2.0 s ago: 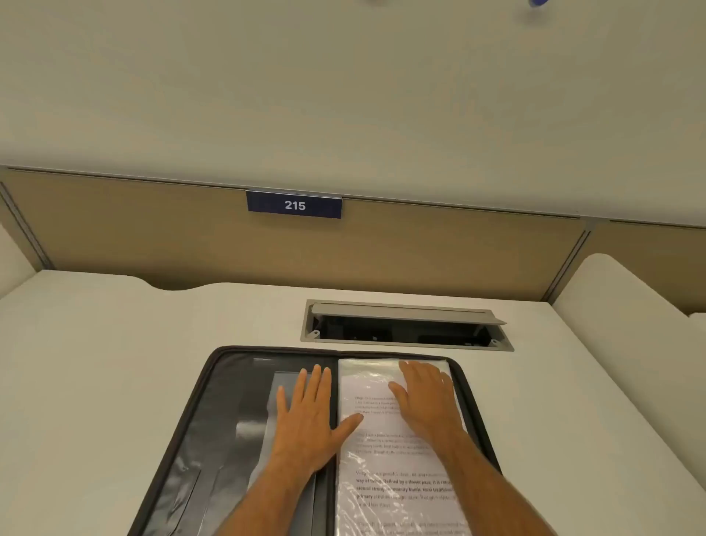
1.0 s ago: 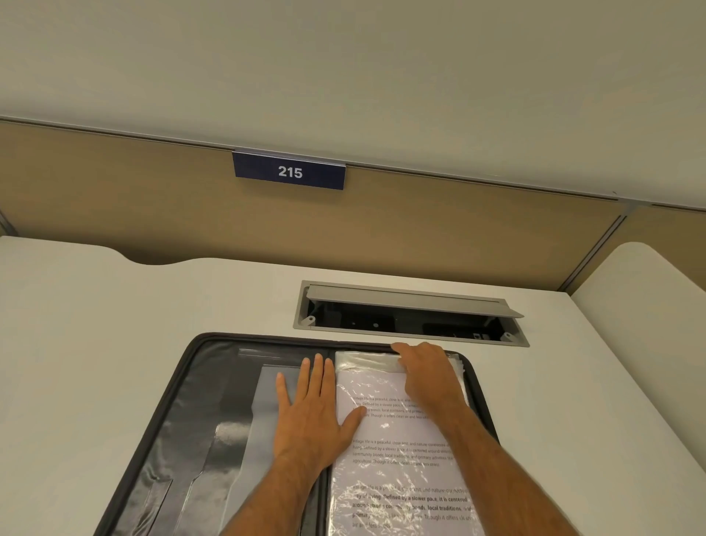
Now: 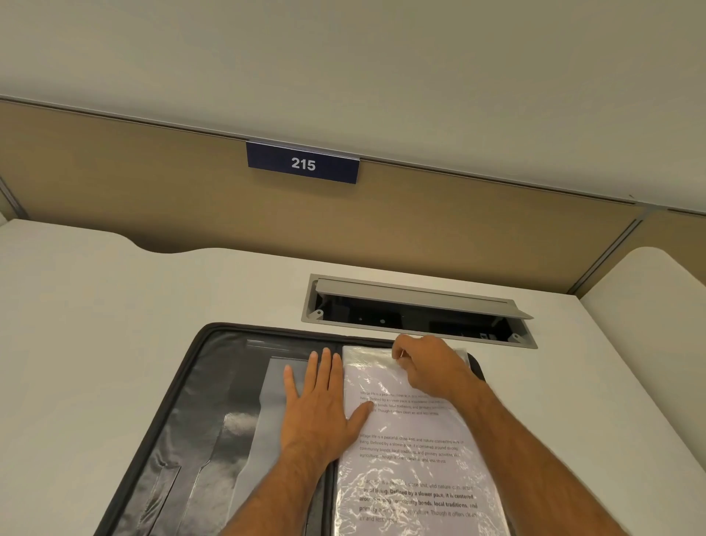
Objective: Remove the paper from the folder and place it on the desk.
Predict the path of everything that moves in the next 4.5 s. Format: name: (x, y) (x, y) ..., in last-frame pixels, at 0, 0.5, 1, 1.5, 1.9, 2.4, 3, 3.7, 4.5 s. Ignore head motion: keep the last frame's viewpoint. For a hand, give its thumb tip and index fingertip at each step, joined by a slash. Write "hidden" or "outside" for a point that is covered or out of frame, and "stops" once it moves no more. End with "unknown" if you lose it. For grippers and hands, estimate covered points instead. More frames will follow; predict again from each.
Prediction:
printed sheet marked 5: (415, 464) (415, 460) (411, 417) (411, 336) (411, 282) (415, 288) (325, 331) (95, 370) (9, 328)
left hand: (372, 399)/(334, 349) (372, 399)/(335, 350) (387, 424)/(334, 351) (390, 427)/(332, 350) (384, 398)/(323, 339) (344, 291)/(330, 273) (248, 308)/(253, 317) (5, 344)/outside outside
right hand: (400, 360)/(394, 354) (409, 363)/(400, 363) (400, 343)/(401, 341) (410, 261)/(414, 265) (430, 218)/(432, 220) (444, 216)/(440, 209) (388, 331)/(399, 297) (171, 361)/(176, 345) (33, 332)/(68, 316)

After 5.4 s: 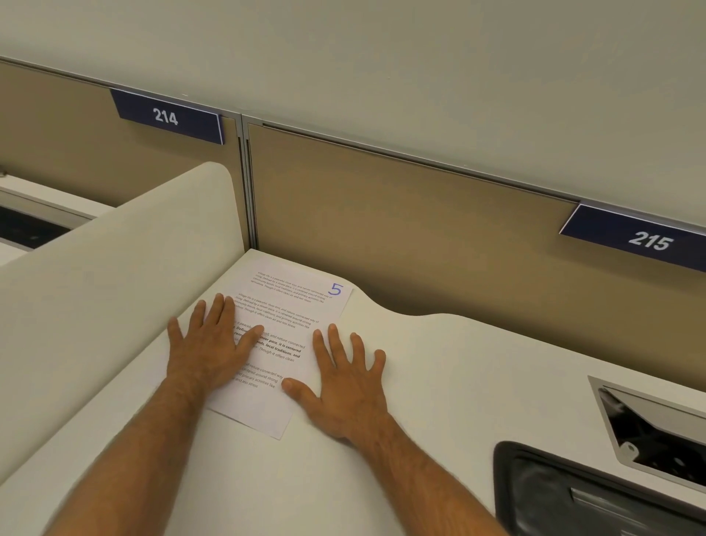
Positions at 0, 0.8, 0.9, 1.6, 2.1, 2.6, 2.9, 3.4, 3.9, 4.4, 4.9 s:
printed sheet marked 5: (265, 337) (254, 322) stops
left hand: (256, 325)/(227, 296) (472, 479)/(398, 373) outside/(465, 411) outside outside outside outside outside outside outside outside
right hand: (290, 380)/(320, 330) (511, 503)/(540, 408) outside/(632, 461) outside outside outside outside outside outside outside outside

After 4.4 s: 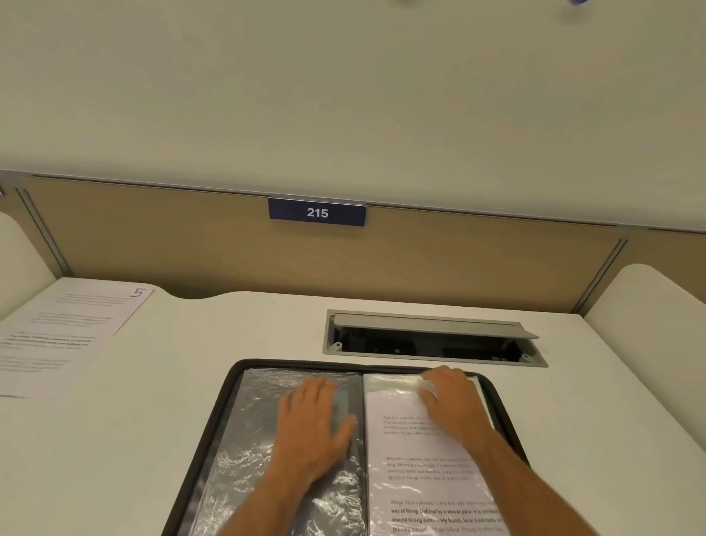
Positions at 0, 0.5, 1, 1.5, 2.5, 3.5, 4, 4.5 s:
printed sheet marked 2: (430, 488) (430, 488) (430, 488) (439, 481) (418, 357) (306, 309) (156, 328) (45, 358)
clear plastic sleeve: (430, 477) (430, 477) (432, 468) (434, 460) (419, 432) stops
left hand: (353, 411)/(333, 374) (394, 441)/(354, 410) (394, 438)/(356, 409) (395, 436)/(356, 402) (411, 452)/(358, 414) (245, 306)/(249, 305) (80, 303)/(90, 304) outside
right hand: (419, 385)/(421, 373) (413, 373)/(413, 373) (414, 387)/(408, 376) (404, 375)/(405, 380) (409, 279)/(414, 285) (313, 241)/(309, 230) (216, 331)/(239, 297) (101, 356)/(118, 340)

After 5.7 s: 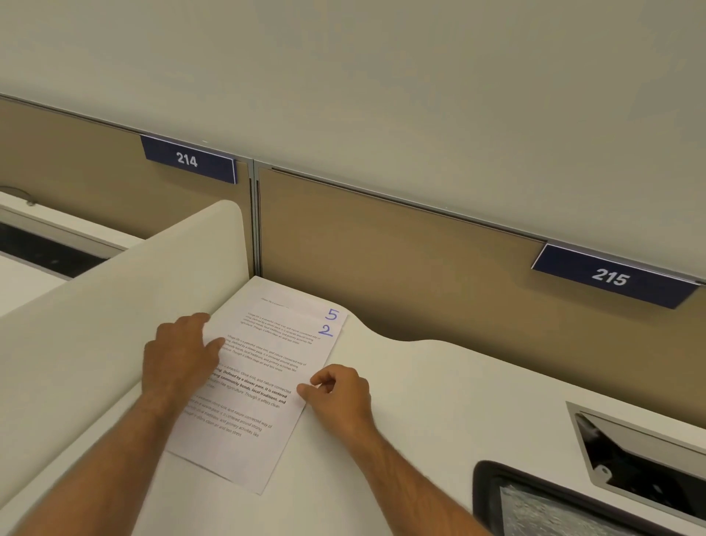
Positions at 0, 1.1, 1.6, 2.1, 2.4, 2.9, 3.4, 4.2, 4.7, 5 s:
printed sheet marked 2: (248, 381) (237, 364) stops
left hand: (221, 338)/(205, 319) outside outside outside outside outside outside outside outside outside
right hand: (302, 385)/(315, 384) outside outside outside outside outside outside outside outside outside

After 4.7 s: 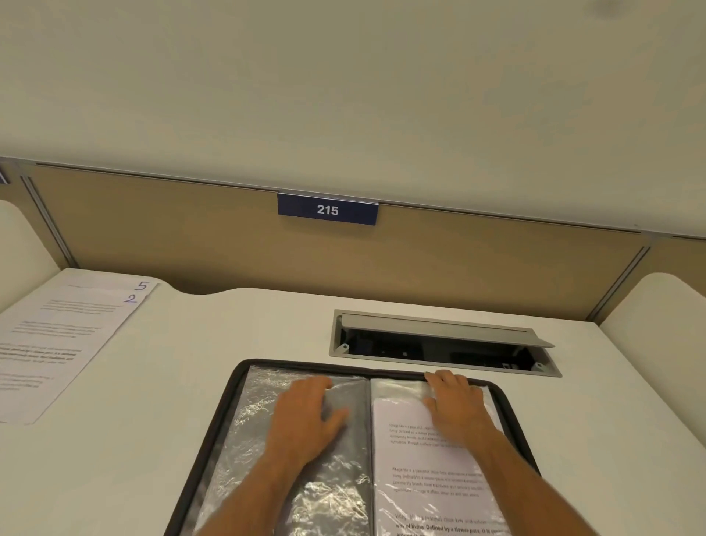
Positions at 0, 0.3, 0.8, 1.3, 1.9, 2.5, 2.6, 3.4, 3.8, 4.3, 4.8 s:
printed sheet marked 3: (439, 497) (439, 497) (439, 497) (447, 497) (444, 491) (434, 361) (434, 340) (350, 304) (274, 326) (112, 352) (51, 365)
clear plastic sleeve: (439, 484) (439, 484) (443, 486) (445, 482) (432, 461) stops
left hand: (349, 405)/(334, 381) (390, 426)/(353, 375) (391, 432)/(354, 378) (390, 432)/(354, 380) (396, 441)/(355, 380) (398, 448)/(353, 380) (399, 448)/(353, 380) (304, 302)/(279, 282) (199, 316)/(207, 322) (9, 324)/(24, 328) outside
right hand: (423, 395)/(425, 371) (422, 387)/(423, 382) (425, 387)/(422, 378) (421, 388)/(417, 390) (426, 401)/(426, 398) (433, 288)/(438, 293) (439, 274)/(445, 279) (378, 241)/(376, 239) (305, 269)/(370, 218) (180, 359)/(199, 340) (106, 365)/(112, 352)

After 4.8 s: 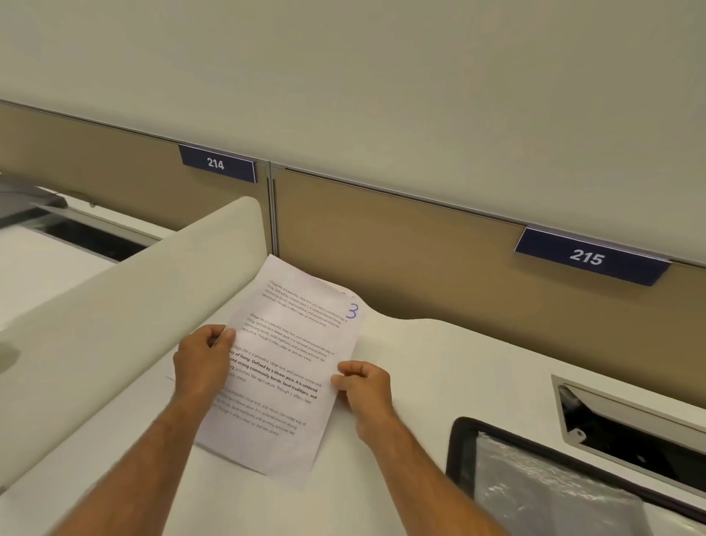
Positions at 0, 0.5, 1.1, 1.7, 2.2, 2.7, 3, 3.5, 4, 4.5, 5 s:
printed sheet marked 3: (281, 367) (253, 368) (252, 367) (260, 365) (243, 353) stops
left hand: (229, 331)/(233, 334) (208, 327)/(208, 326) (215, 324)/(209, 320) (251, 332)/(225, 317) (342, 382)/(302, 316) (508, 515)/(448, 412) outside/(536, 497) outside outside outside outside
right hand: (333, 384)/(337, 371) (297, 375)/(306, 363) (291, 370)/(301, 360) (297, 355)/(315, 346) (359, 422)/(406, 356) outside/(616, 474) outside outside outside outside outside

